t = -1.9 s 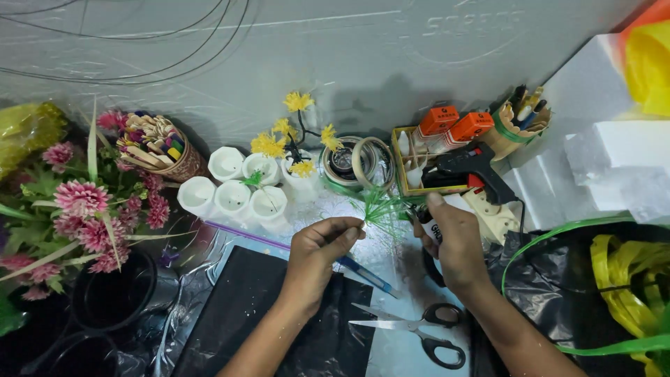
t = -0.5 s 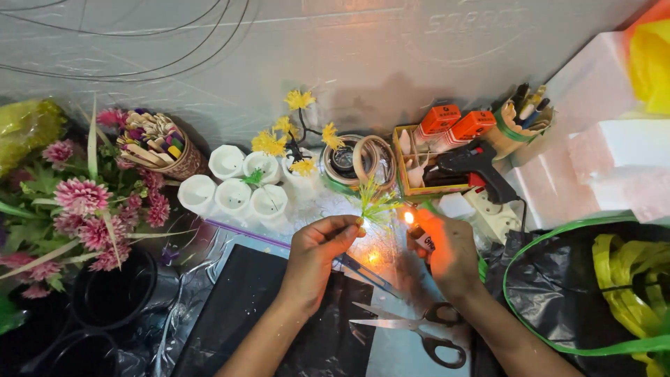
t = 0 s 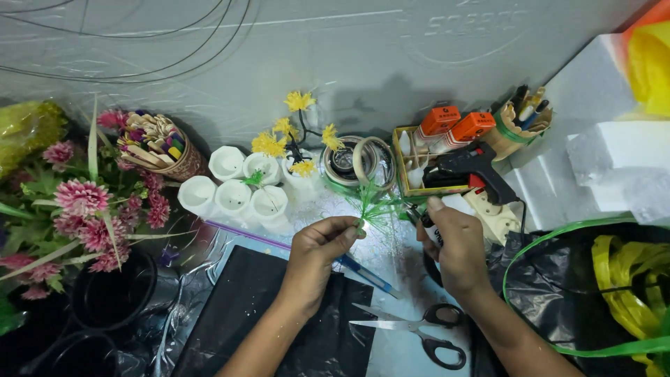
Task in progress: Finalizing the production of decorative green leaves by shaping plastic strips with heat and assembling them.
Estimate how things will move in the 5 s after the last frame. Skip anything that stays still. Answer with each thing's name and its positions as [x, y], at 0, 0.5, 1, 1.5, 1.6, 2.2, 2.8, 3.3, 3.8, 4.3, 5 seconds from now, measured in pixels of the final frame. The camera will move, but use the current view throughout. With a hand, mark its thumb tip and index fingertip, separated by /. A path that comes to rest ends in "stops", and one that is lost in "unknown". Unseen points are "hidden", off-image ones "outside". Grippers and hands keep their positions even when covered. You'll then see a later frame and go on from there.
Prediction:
green plastic leaf tuft on a wire stem: [372, 207] [372, 207] [376, 216] [373, 219] [379, 224] [379, 221] [379, 223] [382, 222] [382, 223] [385, 221] [393, 225]
black and white lighter: [429, 230] [428, 234] [427, 237] [422, 238] [432, 229] [441, 229] [437, 232] [447, 225] [434, 230] [444, 225] [438, 230]
left hand: [356, 232]/[359, 222] [358, 232]/[364, 228] [362, 237]/[365, 230] [363, 240]/[368, 232] [365, 241]/[370, 236] [366, 242]/[371, 236] [365, 241]/[373, 242] [368, 243]/[374, 239] [369, 244]/[376, 243] [369, 245]/[377, 240] [373, 248]/[380, 240]
right hand: [434, 201]/[419, 240] [437, 209]/[418, 247] [423, 223]/[421, 253] [423, 212]/[414, 239] [438, 197]/[417, 228] [440, 223]/[428, 239] [442, 202]/[422, 236] [448, 198]/[440, 228] [434, 204]/[427, 242] [447, 191]/[430, 218] [444, 208]/[415, 208]

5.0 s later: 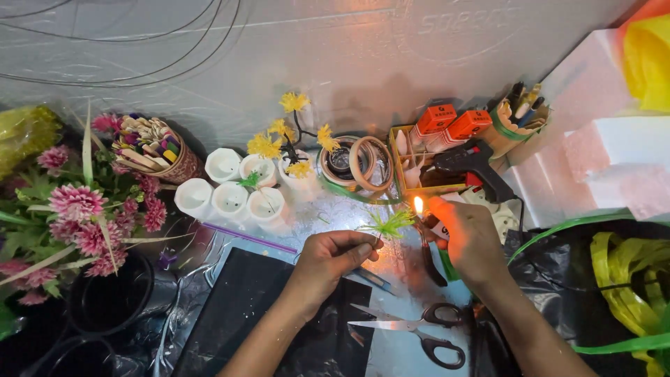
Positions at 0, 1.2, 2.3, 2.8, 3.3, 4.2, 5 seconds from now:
green plastic leaf tuft on a wire stem: [390, 224] [390, 217] [380, 208] [379, 211] [378, 209] [380, 208] [385, 210]
black and white lighter: [435, 228] [454, 221] [435, 228] [425, 236] [434, 230] [426, 231] [424, 242]
left hand: [371, 248]/[378, 239] [366, 242]/[376, 237] [362, 238]/[370, 232] [364, 240]/[371, 233] [362, 238]/[371, 232] [360, 238]/[371, 232] [357, 235]/[368, 228]
right hand: [441, 206]/[413, 207] [447, 190]/[440, 225] [435, 198]/[425, 242] [424, 205]/[414, 245] [433, 198]/[423, 244] [434, 196]/[419, 220] [427, 219]/[418, 248]

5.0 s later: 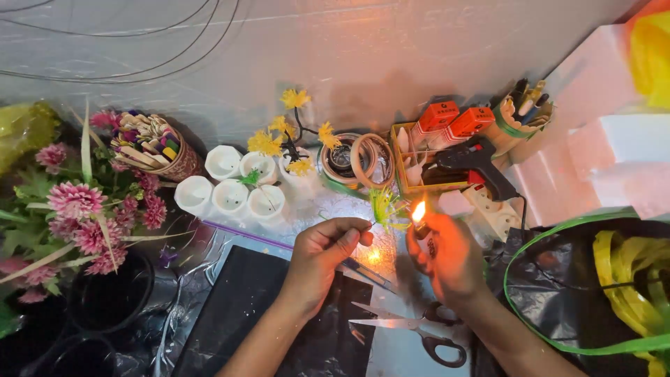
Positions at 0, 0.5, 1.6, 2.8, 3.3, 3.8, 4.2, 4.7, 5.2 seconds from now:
green plastic leaf tuft on a wire stem: [385, 208] [382, 207] [376, 218] [390, 226] [395, 221] [391, 212] [387, 209] [380, 204] [379, 202]
black and white lighter: [425, 240] [427, 232] [437, 229] [446, 229] [432, 226] [455, 217] [435, 234] [441, 233] [399, 248]
left hand: [357, 233]/[369, 227] [356, 232]/[366, 225] [357, 236]/[365, 228] [364, 240]/[374, 233] [364, 235]/[373, 227] [359, 231]/[368, 223] [362, 233]/[368, 227] [361, 233]/[355, 229] [361, 231]/[350, 238]
right hand: [428, 217]/[419, 246] [431, 201]/[417, 232] [437, 194]/[422, 239] [446, 203]/[439, 235] [433, 205]/[436, 244] [447, 184]/[438, 228] [422, 208]/[426, 248] [435, 196]/[422, 243] [395, 223]/[390, 247]

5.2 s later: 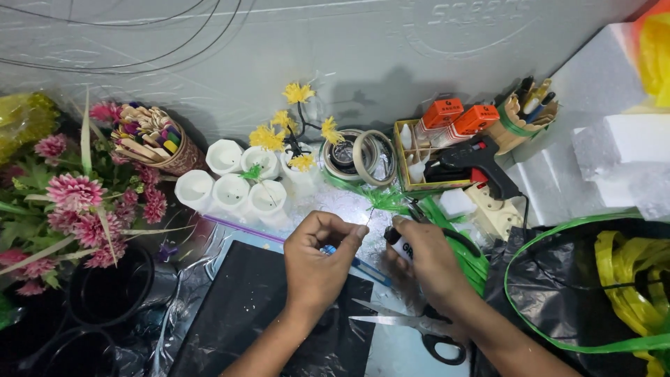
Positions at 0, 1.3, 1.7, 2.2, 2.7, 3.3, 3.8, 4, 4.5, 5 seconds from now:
green plastic leaf tuft on a wire stem: [382, 199] [381, 199] [377, 194] [380, 195] [375, 193] [375, 194] [359, 196] [371, 206] [379, 220] [387, 243]
black and white lighter: [401, 245] [402, 249] [413, 238] [413, 240] [406, 246] [421, 235] [386, 227] [384, 228] [379, 232] [379, 232]
left hand: [363, 228]/[352, 234] [363, 228]/[345, 239] [359, 225]/[351, 232] [354, 229]/[345, 235] [348, 221]/[344, 223] [351, 224]/[343, 223] [353, 226]/[345, 223] [362, 231]/[357, 225] [358, 225]/[356, 222] [374, 241]/[369, 235]
right hand: [397, 220]/[392, 244] [393, 220]/[393, 258] [405, 206]/[403, 250] [409, 206]/[401, 245] [398, 208]/[393, 256] [420, 205]/[417, 218] [387, 224]/[385, 209] [377, 237]/[374, 225] [381, 235]/[388, 243] [398, 241]/[385, 239]

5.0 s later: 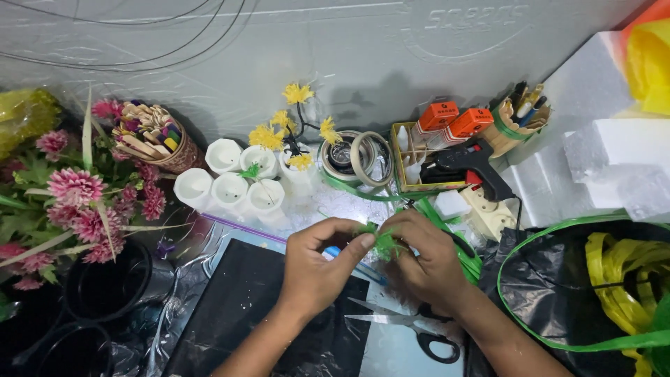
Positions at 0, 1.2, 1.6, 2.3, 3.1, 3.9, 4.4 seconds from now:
green plastic leaf tuft on a wire stem: [383, 242] [383, 234] [382, 231] [372, 237] [352, 216] [363, 226] [367, 237]
left hand: [370, 239]/[366, 234] [363, 235]/[362, 225] [374, 242]/[372, 239] [372, 242]/[369, 239] [365, 226]/[366, 218] [364, 237]/[369, 231] [366, 240]/[371, 232]
right hand: [394, 240]/[381, 237] [389, 238]/[384, 235] [391, 235]/[389, 230] [391, 240]/[386, 240] [377, 240]/[368, 243] [370, 246]/[367, 247] [378, 241]/[382, 254]

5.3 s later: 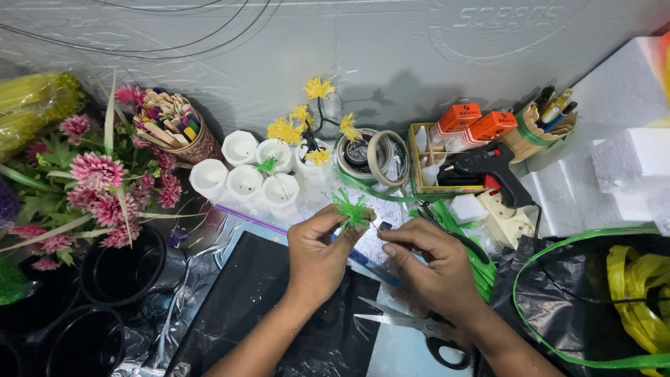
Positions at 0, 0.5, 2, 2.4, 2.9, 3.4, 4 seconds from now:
green plastic leaf tuft on a wire stem: [353, 212] [311, 183] [337, 177] [344, 176] [351, 183] [349, 186] [372, 215]
beige tape roll: [388, 158] [388, 158] [388, 158] [388, 158] [387, 158] [388, 156] [408, 200]
left hand: [364, 223]/[368, 215] [326, 198]/[326, 206] [342, 203]/[347, 192] [343, 200]/[344, 188] [346, 208]/[347, 199] [345, 208]/[347, 203] [361, 224]/[362, 216]
right hand: [386, 247]/[379, 238] [375, 255]/[368, 244] [380, 227]/[376, 212] [404, 199]/[391, 195] [385, 190]/[386, 163] [379, 178]/[383, 170] [408, 200]/[383, 188]

